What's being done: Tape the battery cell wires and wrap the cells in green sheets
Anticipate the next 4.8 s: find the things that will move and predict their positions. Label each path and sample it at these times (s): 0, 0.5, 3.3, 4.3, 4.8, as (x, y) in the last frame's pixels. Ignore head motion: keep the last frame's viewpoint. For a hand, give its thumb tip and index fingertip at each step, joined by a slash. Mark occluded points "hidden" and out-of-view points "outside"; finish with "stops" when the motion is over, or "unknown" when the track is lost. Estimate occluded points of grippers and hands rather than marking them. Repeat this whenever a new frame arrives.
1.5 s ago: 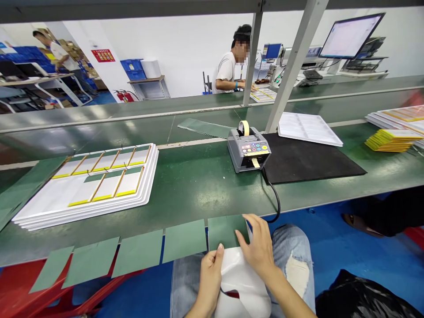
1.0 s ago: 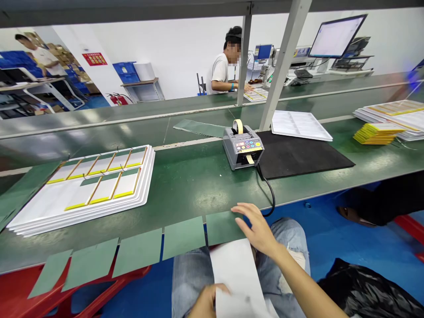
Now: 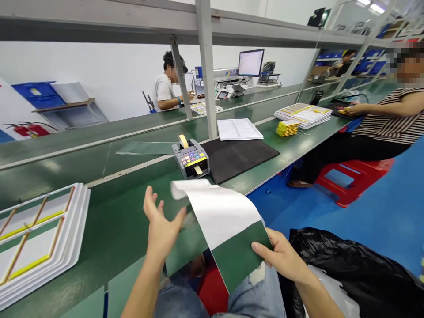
white backing paper strip: (219, 210) (228, 206) (233, 225) (230, 222) (224, 221)
green insulating sheet: (242, 255) (252, 246) (269, 245) (264, 248) (257, 245)
left hand: (189, 206)/(164, 183) (234, 239)/(247, 227) (268, 292)/(262, 275) (253, 276)/(247, 290) outside/(251, 294)
right hand: (250, 245)/(250, 248) (250, 243)/(238, 228) (256, 235)/(250, 225) (255, 235)/(253, 233) unknown

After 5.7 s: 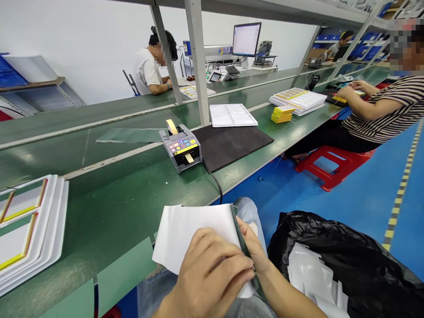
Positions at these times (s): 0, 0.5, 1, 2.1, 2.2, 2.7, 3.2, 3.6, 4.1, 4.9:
white backing paper strip: (195, 231) (194, 228) (195, 215) (170, 247) (162, 262) (228, 291) (224, 274) (226, 262) (231, 254) (227, 252)
green insulating sheet: (241, 238) (241, 222) (242, 212) (243, 230) (238, 229) (239, 251) (236, 234) (230, 223) (226, 226) (212, 221)
left hand: (246, 265)/(254, 266) (235, 249)/(248, 252) (236, 245)/(249, 250) (230, 242)/(236, 237) (228, 247)/(233, 241) (229, 249)/(232, 250) (219, 219)/(217, 228) (215, 220)/(202, 206) (221, 228)/(213, 232) (214, 232)/(203, 223)
right hand: (235, 233)/(227, 221) (240, 223)/(241, 208) (240, 222)/(236, 228) (248, 245)/(247, 227) (244, 251)/(242, 234) (245, 234)/(233, 231) (235, 241)/(227, 219) (247, 235)/(243, 233) (239, 223)/(235, 224) (239, 226)/(234, 221)

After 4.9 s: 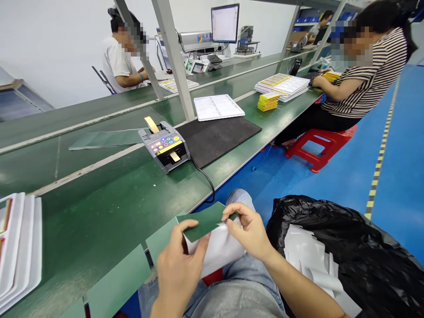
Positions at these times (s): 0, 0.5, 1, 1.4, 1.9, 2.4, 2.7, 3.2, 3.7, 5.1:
white backing paper strip: (220, 250) (222, 261) (212, 248) (209, 252) (210, 238) (220, 244) (235, 274) (216, 265) (216, 251) (214, 243)
green insulating sheet: (202, 221) (211, 229) (207, 233) (204, 234) (192, 242) (209, 264) (245, 227) (223, 227) (215, 209) (201, 215)
left hand: (204, 232)/(193, 224) (214, 243)/(216, 241) (204, 240)/(208, 233) (203, 245)/(210, 235) (188, 234)/(186, 224) (197, 231)/(202, 220) (199, 245)/(197, 213) (208, 226)/(205, 220) (210, 233)/(207, 222) (212, 242)/(212, 235)
right hand: (230, 222)/(225, 217) (224, 232)/(214, 223) (214, 229)/(206, 229) (213, 233)/(205, 235) (227, 218)/(220, 222) (232, 239)/(213, 235) (245, 228)/(240, 229) (240, 232)/(231, 217) (222, 209)/(223, 215) (212, 206)/(195, 207)

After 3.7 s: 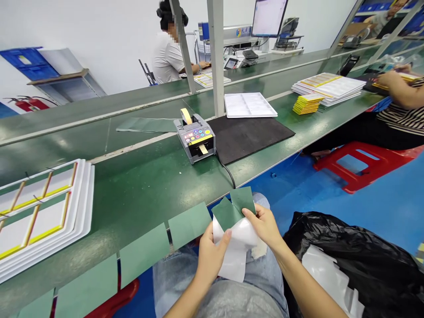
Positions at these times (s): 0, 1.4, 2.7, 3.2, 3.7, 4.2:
white backing paper strip: (235, 247) (231, 238) (327, 291) stops
green insulating sheet: (235, 207) (219, 210) (229, 198) stops
left hand: (230, 229)/(226, 217) (228, 238)/(227, 231) (212, 204)/(214, 210) (211, 205)/(216, 209) stops
right hand: (243, 209)/(243, 214) (233, 203)/(216, 200) unknown

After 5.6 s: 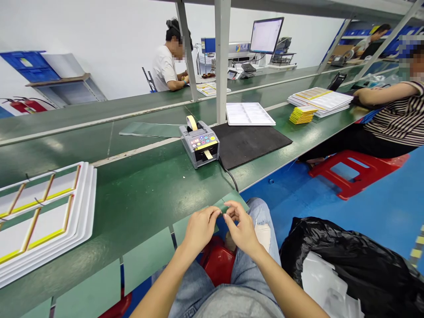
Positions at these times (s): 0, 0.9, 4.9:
stack of yellow-edged battery cells: (302, 116) (302, 116) (313, 124)
left hand: (218, 211)/(223, 215) (213, 198)/(215, 205) unknown
right hand: (227, 215)/(225, 205) (225, 216)/(223, 220) (312, 130)/(317, 130)

